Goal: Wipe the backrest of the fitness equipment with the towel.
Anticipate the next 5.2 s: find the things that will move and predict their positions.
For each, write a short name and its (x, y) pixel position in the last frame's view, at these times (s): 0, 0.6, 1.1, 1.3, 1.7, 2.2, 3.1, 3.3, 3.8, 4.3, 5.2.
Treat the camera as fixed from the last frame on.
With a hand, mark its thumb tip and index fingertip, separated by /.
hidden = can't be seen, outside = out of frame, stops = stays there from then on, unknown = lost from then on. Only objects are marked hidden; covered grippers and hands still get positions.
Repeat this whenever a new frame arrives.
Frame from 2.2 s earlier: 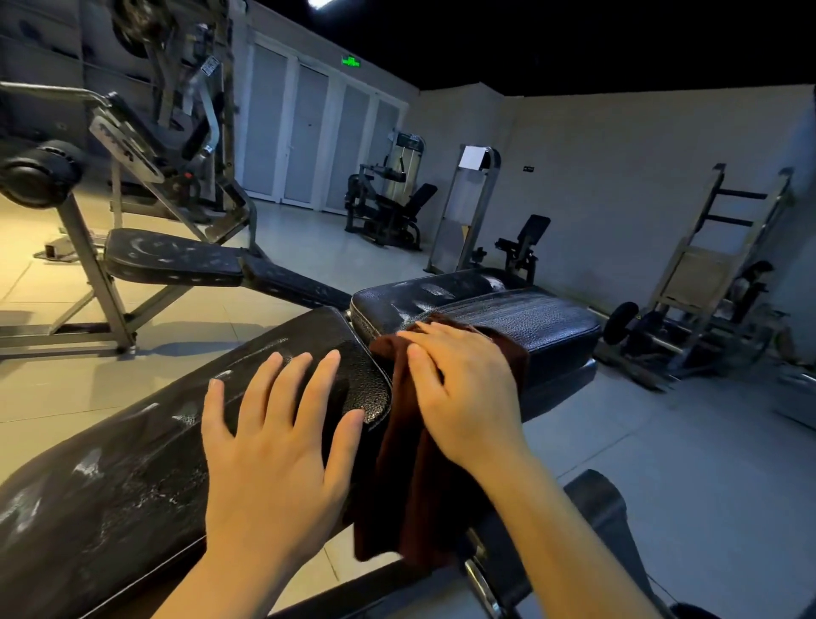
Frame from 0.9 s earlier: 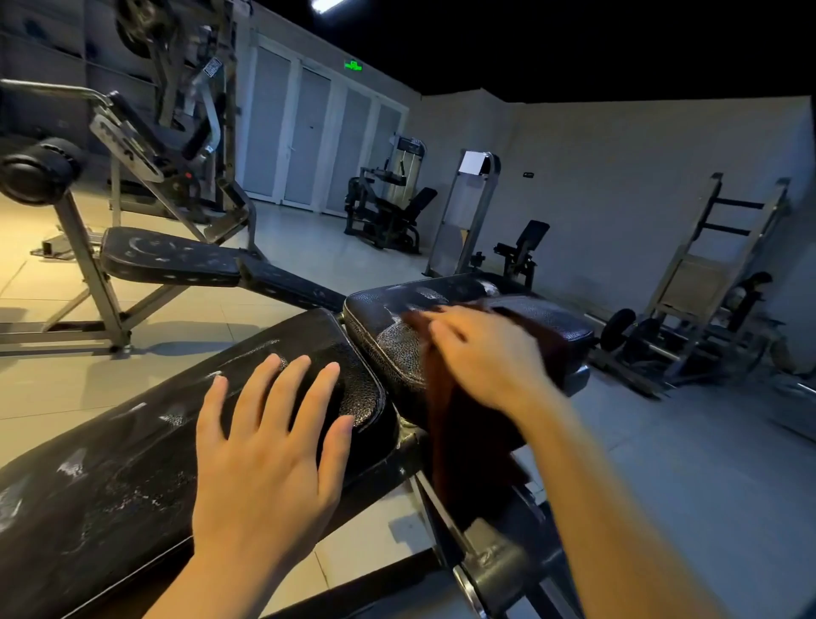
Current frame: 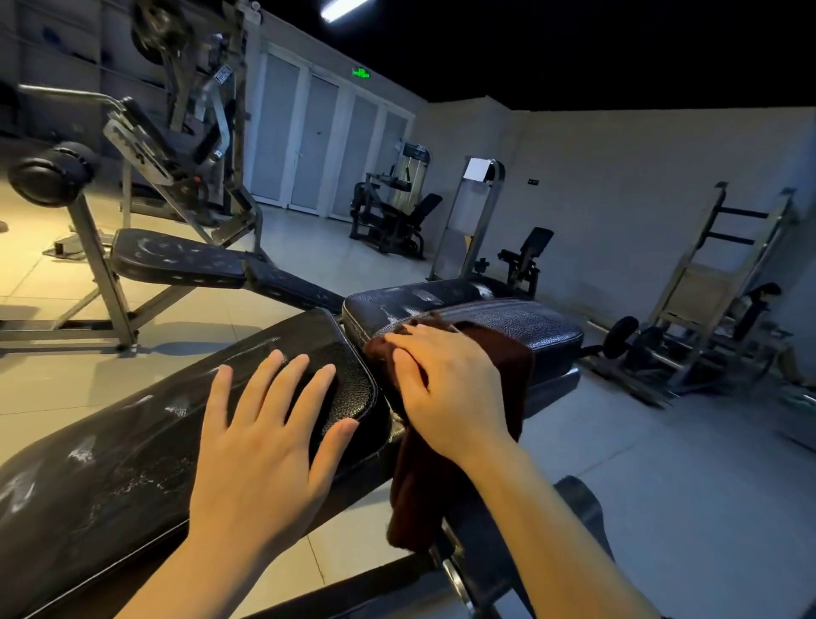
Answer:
dark reddish-brown towel: (440, 440) (528, 406) (475, 426) (548, 404) (492, 409) (536, 403) (532, 403) (511, 387) (509, 404) (461, 422) (491, 459)
left hand: (345, 413)/(319, 382) (345, 423)/(329, 381) (342, 436)/(328, 386) (345, 434)/(331, 385) (343, 435)/(330, 385) (344, 438)/(330, 383) (345, 437)/(332, 383) (344, 436)/(331, 382) (345, 440)/(331, 384) (341, 439)/(326, 384) (508, 542)/(479, 480)
right hand: (399, 341)/(388, 335) (502, 303)/(490, 304) (474, 333)/(462, 325) (542, 301)/(526, 318) (406, 340)/(392, 344) (538, 309)/(524, 307) (533, 311)/(518, 310) (450, 336)/(436, 330) (488, 304)/(490, 298) (457, 330)/(441, 313) (521, 347)/(505, 324)

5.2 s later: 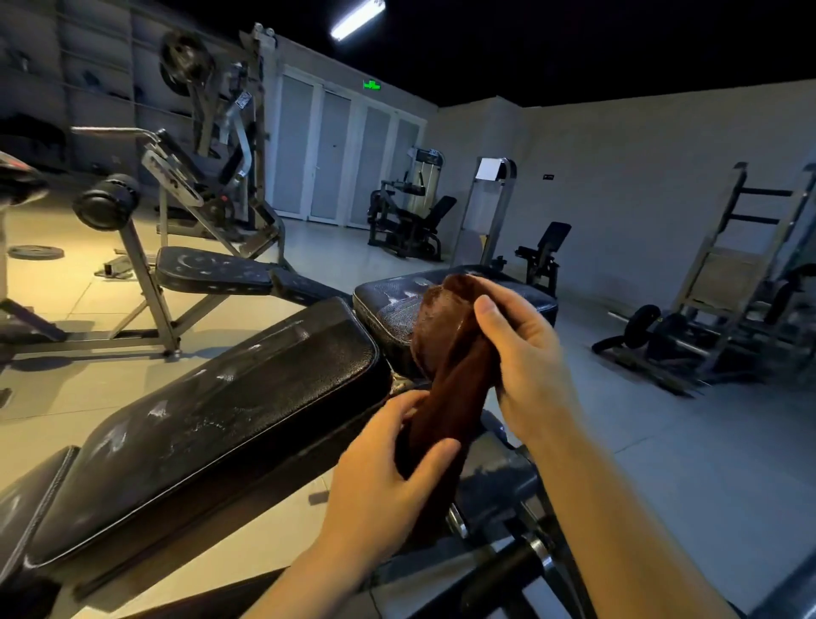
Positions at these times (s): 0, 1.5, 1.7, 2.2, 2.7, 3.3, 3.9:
dark reddish-brown towel: (453, 383) (479, 402) (474, 392) (471, 417) (432, 404) (454, 367) (441, 354)
left hand: (464, 437)/(445, 399) (434, 463)/(414, 480) (421, 453)/(422, 447) (379, 468)/(392, 426) (329, 346)/(334, 333) (376, 303)/(349, 255) (372, 289)/(386, 269)
right hand: (476, 304)/(459, 285) (522, 284)/(520, 268) (520, 272)/(518, 255) (539, 284)/(543, 266) (549, 328)/(532, 309) (558, 317)/(569, 329) (387, 310)/(378, 290)

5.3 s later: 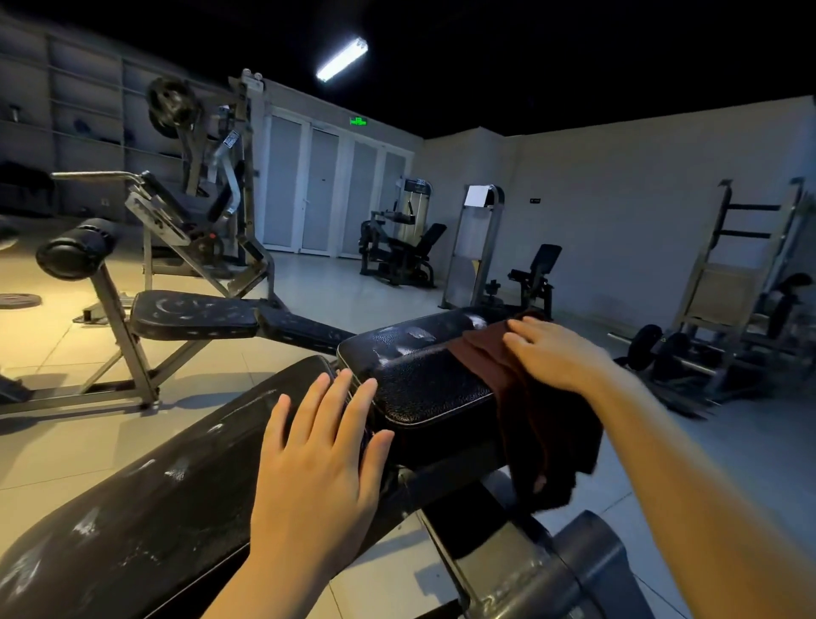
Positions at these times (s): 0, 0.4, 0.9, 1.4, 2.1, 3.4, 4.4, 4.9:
dark reddish-brown towel: (542, 406) (541, 404) (443, 437) (545, 391) (445, 447) (499, 433) (456, 488) (505, 432)
left hand: (382, 424)/(367, 390) (380, 424)/(364, 397) (373, 424)/(360, 384) (385, 428)/(370, 385) (374, 426)/(358, 381) (376, 430)/(357, 390) (316, 444)/(308, 408) (321, 437)/(306, 406)
right hand: (504, 332)/(505, 318) (520, 334)/(518, 319) (393, 404)/(389, 366) (504, 321)/(508, 314) (385, 415)/(372, 374) (502, 365)/(502, 339) (423, 419)/(398, 391) (446, 353)/(442, 360)

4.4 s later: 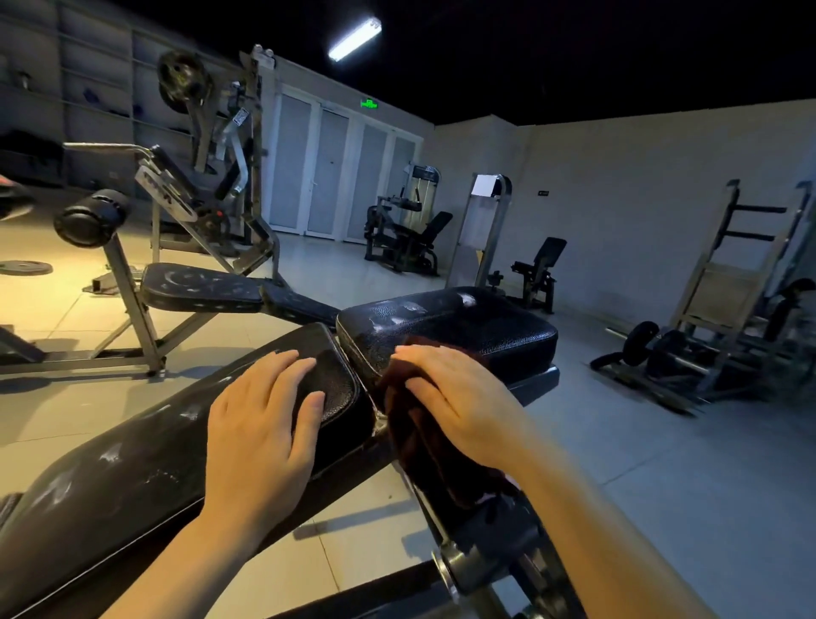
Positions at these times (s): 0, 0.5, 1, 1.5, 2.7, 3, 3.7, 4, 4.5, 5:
dark reddish-brown towel: (433, 434) (482, 394) (347, 478) outside outside outside outside (139, 537) (66, 562) (219, 484)
left hand: (314, 388)/(308, 361) (318, 384)/(306, 361) (275, 395)/(282, 371) (170, 415)/(212, 453) outside outside outside outside outside outside/(1, 509)
right hand: (408, 375)/(388, 351) (434, 322)/(431, 329) (348, 378)/(324, 405) (164, 516)/(142, 485) outside outside outside/(41, 545) (90, 471)/(199, 408) (15, 528)/(145, 463) (193, 432)/(276, 373)

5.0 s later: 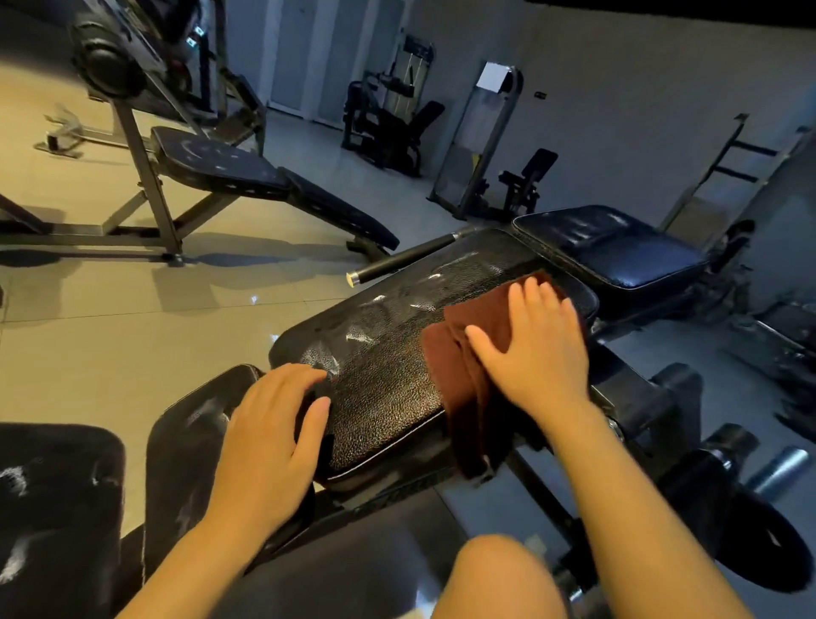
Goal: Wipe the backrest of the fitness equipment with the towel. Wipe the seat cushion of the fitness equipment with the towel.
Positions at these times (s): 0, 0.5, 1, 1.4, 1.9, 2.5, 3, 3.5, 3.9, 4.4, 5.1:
dark reddish-brown towel: (487, 364) (491, 358) (422, 410) (513, 339) (363, 429) (277, 595) outside outside outside outside outside
left hand: (323, 398)/(326, 376) (336, 401)/(338, 368) (362, 442)/(348, 386) (346, 426)/(357, 391) (264, 393)/(280, 353) (221, 419)/(241, 389) outside outside outside outside outside
right hand: (471, 322)/(518, 276) (459, 321)/(491, 279) (419, 370)/(450, 323) (508, 287)/(550, 254) (316, 433)/(369, 359) (303, 527)/(270, 504) outside outside outside outside (270, 540)/(258, 512)

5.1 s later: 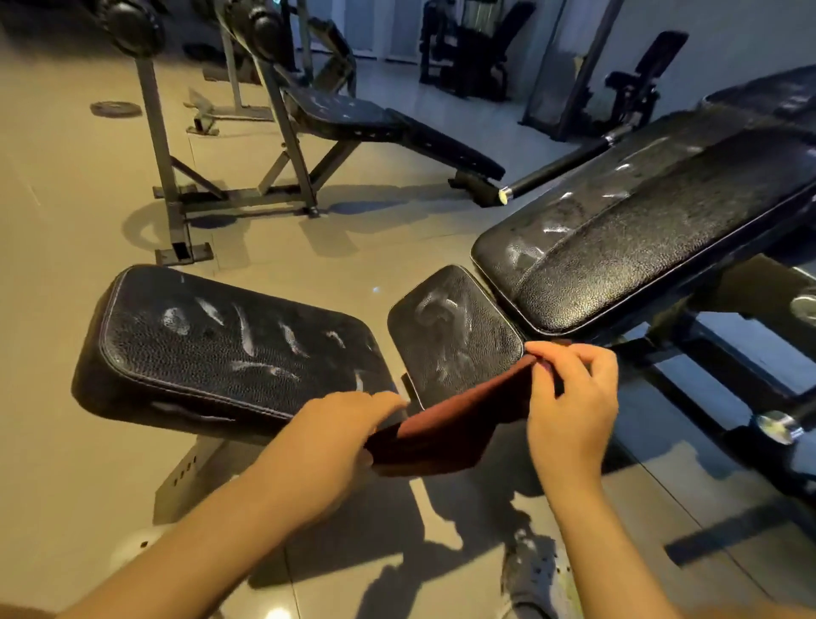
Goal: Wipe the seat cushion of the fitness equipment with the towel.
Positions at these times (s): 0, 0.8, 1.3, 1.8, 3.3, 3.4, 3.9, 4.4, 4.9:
dark reddish-brown towel: (446, 431) (452, 342) (451, 383) (446, 351) (448, 384) (448, 396) (451, 344) (445, 352) (448, 361)
left hand: (377, 438)/(414, 393) (342, 383)/(332, 347) (340, 380)/(329, 351) (332, 380)/(332, 333) (345, 389)/(333, 341) (346, 389)/(332, 342) (341, 379)/(329, 339) (342, 377)/(328, 339) (340, 382)/(327, 347)
right hand: (544, 359)/(532, 340) (411, 309)/(436, 259) (433, 375)/(453, 342) (393, 326)/(405, 285) (432, 373)/(471, 336) (433, 397)/(468, 356) (394, 311)/(422, 263) (413, 357)/(443, 303) (420, 358)/(444, 316)

